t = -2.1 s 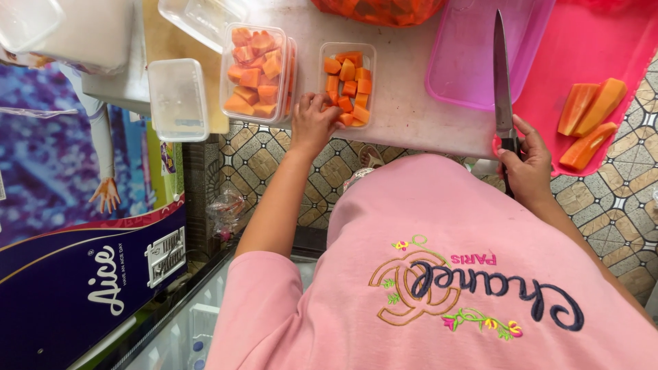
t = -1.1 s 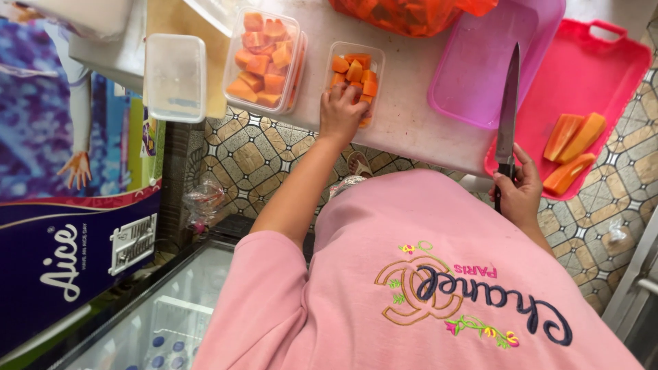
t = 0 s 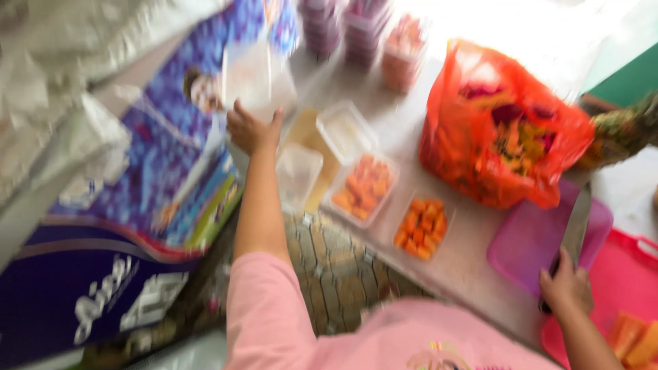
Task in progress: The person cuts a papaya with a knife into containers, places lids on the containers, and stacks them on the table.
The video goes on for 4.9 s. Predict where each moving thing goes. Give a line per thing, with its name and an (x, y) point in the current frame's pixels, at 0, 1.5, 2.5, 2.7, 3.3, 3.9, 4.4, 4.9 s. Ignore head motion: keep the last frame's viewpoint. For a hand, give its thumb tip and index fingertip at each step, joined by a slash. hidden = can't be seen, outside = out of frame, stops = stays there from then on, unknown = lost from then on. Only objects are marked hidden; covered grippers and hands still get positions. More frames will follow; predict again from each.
clear plastic lid: hidden (240, 68) (408, 212) (443, 242) (506, 298) (431, 235) stops
clear plastic lid: hidden (233, 69) (326, 197) (291, 175) (298, 192) stops
left hand: (280, 110)/(236, 100) (244, 85)/(227, 96) (333, 220)/(328, 206) (309, 195)/(281, 190) (357, 230)/(349, 221) (440, 264)/(413, 220) (450, 276)/(420, 221) (449, 270)/(432, 225)

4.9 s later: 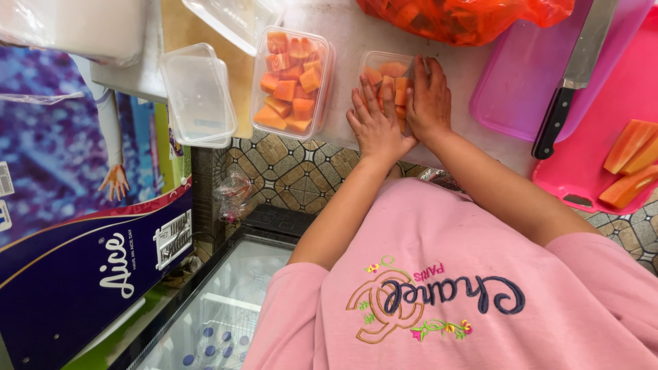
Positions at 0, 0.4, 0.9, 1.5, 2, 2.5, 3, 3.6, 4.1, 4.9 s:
clear container of papaya cubes: (389, 92) (389, 92) (389, 92) (389, 92) (389, 92) (389, 92) (380, 87) (369, 88) (298, 87) (263, 7)
stack of lidded papaya containers: (292, 82) (292, 82) (292, 82) (292, 82) (292, 82) (292, 82) (292, 82) (292, 82) (294, 107) (255, 27)
clear plastic lid: (389, 90) (387, 90) (391, 99) (383, 103) (385, 102) (390, 96) (379, 86) (368, 87) (297, 86) (260, 4)
left hand: (418, 126)/(385, 80) (413, 130)/(377, 79) (417, 138)/(366, 87) (415, 136)/(361, 107) (418, 140)/(358, 112) (410, 140)/(359, 110) (362, 149)/(322, 125) (255, 84)/(277, 73) (286, 94)/(279, 79) (238, 36)/(245, 15)
right hand: (411, 89)/(419, 57) (405, 88)/(411, 56) (378, 99)/(367, 59) (379, 79)/(369, 55) (378, 77)/(369, 55) (381, 121)/(371, 93) (391, 99)/(412, 78) (377, 112)/(398, 101) (298, 97)/(317, 87) (270, 19)/outside

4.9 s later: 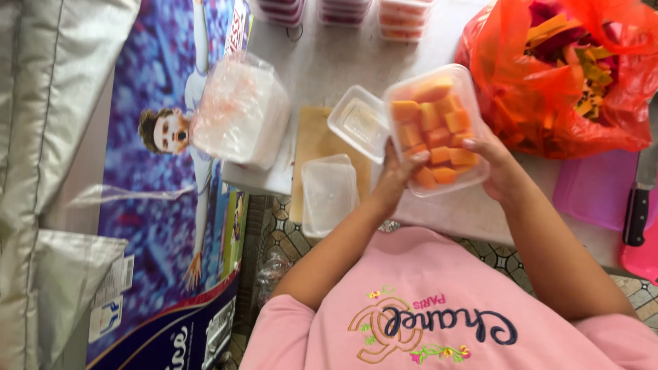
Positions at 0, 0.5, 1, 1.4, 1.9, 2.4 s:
clear container of papaya cubes: (437, 131) outside outside outside outside outside
stack of lidded papaya containers: (430, 144) outside outside outside outside outside
clear plastic lid: (437, 129) outside outside outside outside outside
left hand: (429, 153)/(401, 133) outside outside outside outside/(430, 29) (442, 13)/(400, 18)
right hand: (460, 141)/(449, 112) outside outside outside outside outside

